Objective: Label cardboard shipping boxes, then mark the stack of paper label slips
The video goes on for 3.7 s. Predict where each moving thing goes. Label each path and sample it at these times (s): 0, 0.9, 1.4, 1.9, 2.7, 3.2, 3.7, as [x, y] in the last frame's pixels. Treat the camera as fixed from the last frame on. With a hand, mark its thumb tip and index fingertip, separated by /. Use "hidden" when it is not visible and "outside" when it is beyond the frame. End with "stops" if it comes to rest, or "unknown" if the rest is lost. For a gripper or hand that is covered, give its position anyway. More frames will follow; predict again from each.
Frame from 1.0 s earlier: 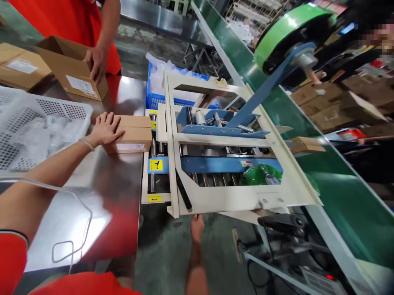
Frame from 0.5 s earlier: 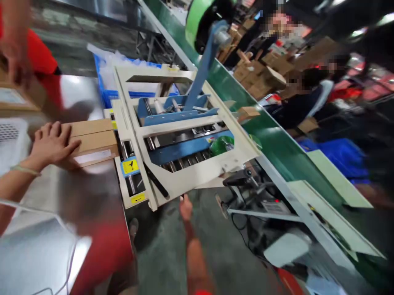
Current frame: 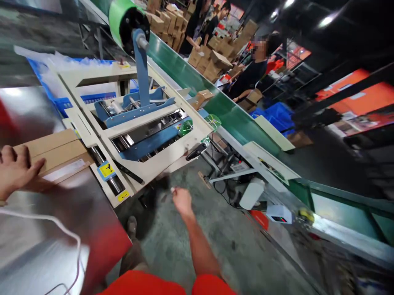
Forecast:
small labeled cardboard box: [52, 160] [52, 159] [60, 158] [71, 152] [85, 148] stops
black crank handle: [196, 152] [187, 144] [196, 141] [206, 141] [192, 140] [187, 136] [206, 140]
left hand: [41, 158]/[24, 148] [42, 159]/[24, 149] [52, 155]/[41, 146] [66, 151]/[56, 141] [77, 147]/[65, 138] [82, 145]/[68, 135] [83, 145]/[69, 134]
right hand: [175, 191]/[172, 195] [189, 137]/[192, 144] [192, 121]/[196, 126] [206, 118]/[213, 125] [187, 120]/[193, 123] [186, 129]/[188, 129] [219, 127]/[223, 130]

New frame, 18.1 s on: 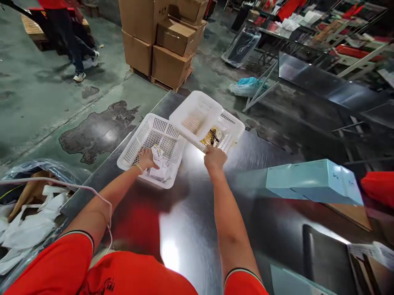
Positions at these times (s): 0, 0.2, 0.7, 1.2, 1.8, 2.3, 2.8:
small white divided basket with rubber bands: [207, 125] [218, 151] [213, 158] stops
stack of paper label slips: [159, 169] [159, 169] [160, 169] [155, 171] [152, 172] [190, 179] [181, 196]
left hand: [157, 169]/[152, 153] [158, 174]/[156, 160] [154, 171]/[152, 165] [151, 161]/[149, 154] [150, 151]/[148, 147] [159, 167]/[157, 163] [158, 175]/[165, 161]
right hand: [208, 153]/[205, 151] [213, 169]/[210, 167] [167, 166]/[165, 156] [159, 170]/[162, 164] [159, 173]/[157, 170] [194, 176]/[196, 174] [191, 197]/[190, 189]

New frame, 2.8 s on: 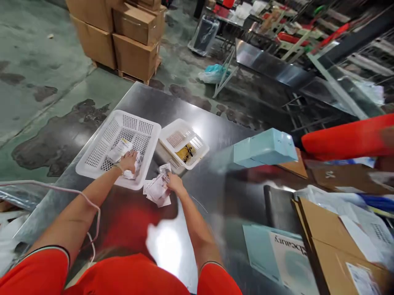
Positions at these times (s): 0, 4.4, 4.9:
single paper label slip: hidden [142, 161] [179, 209]
left hand: [132, 172]/[138, 156] [146, 162]/[143, 158] [178, 201]/[178, 197]

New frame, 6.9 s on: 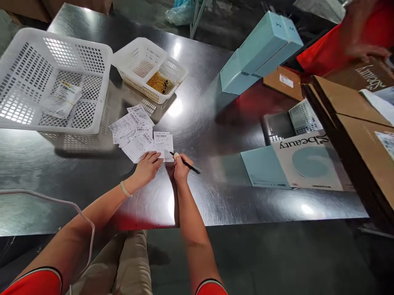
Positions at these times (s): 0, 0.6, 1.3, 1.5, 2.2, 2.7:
black pen: [185, 162] [180, 161] [176, 162] stops
right hand: [176, 152]/[175, 163] [170, 151]/[172, 161] [168, 153]/[171, 163] stops

